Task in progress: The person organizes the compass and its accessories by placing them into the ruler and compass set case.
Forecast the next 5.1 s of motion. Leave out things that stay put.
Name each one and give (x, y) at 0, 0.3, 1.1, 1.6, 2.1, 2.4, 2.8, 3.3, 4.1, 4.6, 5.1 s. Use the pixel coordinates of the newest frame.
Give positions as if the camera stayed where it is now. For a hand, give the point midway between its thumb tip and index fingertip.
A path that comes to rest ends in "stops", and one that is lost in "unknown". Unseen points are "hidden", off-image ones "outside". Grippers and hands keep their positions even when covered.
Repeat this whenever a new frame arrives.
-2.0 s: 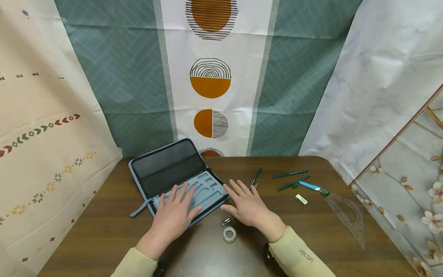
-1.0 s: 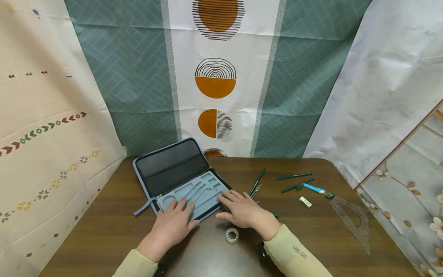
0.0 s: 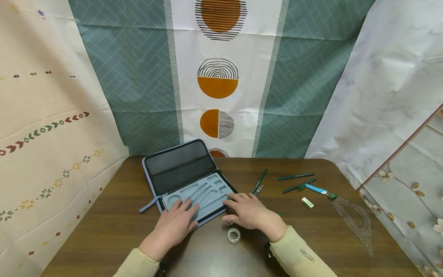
blue zippered compass case: (190, 183) (193, 183) (203, 182) (213, 182) (222, 182) (224, 182) (223, 182) (218, 183) stops
left hand: (195, 215) (197, 216) (202, 216) (208, 215) (216, 214) (217, 214) (212, 214) (205, 215) (187, 214) (185, 215) (184, 216)
right hand: (221, 211) (224, 213) (231, 216) (238, 219) (246, 220) (249, 219) (246, 219) (241, 221) stops

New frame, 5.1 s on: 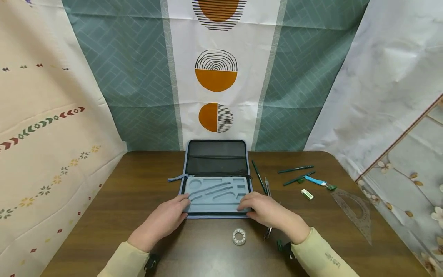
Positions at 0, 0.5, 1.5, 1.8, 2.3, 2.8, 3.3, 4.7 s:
small clear tape roll: (239, 236) (239, 236) (239, 236) (239, 236) (238, 236) (234, 228) (224, 211) (205, 184)
right hand: (241, 214) (240, 215) (233, 239) (233, 241) (233, 241) (230, 233) (220, 214) (199, 186)

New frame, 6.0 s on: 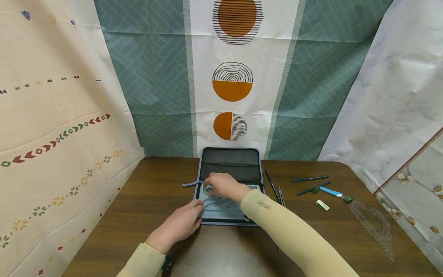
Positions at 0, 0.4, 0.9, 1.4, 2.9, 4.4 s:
large silver compass: (286, 227) (286, 227) (286, 227) (286, 227) (286, 227) (291, 236)
right hand: (204, 192) (204, 193) (204, 194) (204, 194) (241, 189) (289, 226)

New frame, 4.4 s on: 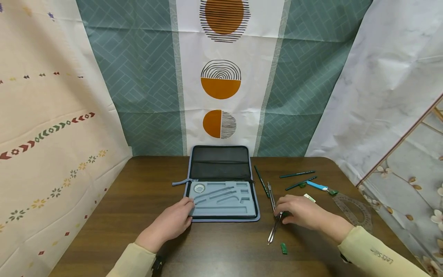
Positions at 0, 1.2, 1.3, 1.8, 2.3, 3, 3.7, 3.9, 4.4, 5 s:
large silver compass: (274, 228) (275, 227) (275, 228) (272, 223) (271, 221) (266, 204) (251, 195) (246, 194) (237, 188) (223, 187)
right hand: (277, 220) (278, 223) (278, 223) (278, 221) (277, 218) (274, 203) (260, 193) (255, 192) (244, 187) (230, 186)

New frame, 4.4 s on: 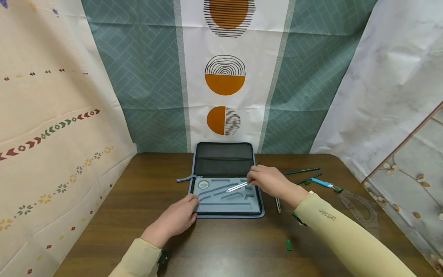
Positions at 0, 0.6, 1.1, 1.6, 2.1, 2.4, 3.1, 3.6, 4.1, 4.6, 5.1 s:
large silver compass: (241, 185) (228, 183) (219, 187) (215, 190) (214, 191) (214, 191) (214, 191) (215, 191) stops
right hand: (249, 184) (234, 183) (226, 186) (221, 188) (220, 189) (219, 189) (219, 189) (220, 189) (220, 189) (226, 185) (244, 183)

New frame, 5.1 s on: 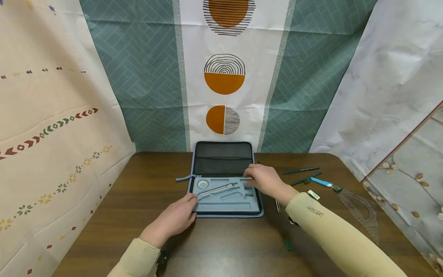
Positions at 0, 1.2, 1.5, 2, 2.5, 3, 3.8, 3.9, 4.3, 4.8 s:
slim silver compass: (278, 205) (278, 205) (285, 193) (286, 191) (290, 195) (292, 199) (294, 202) stops
right hand: (243, 182) (275, 192) (276, 193) (276, 194) (279, 196) (285, 200) (294, 204) stops

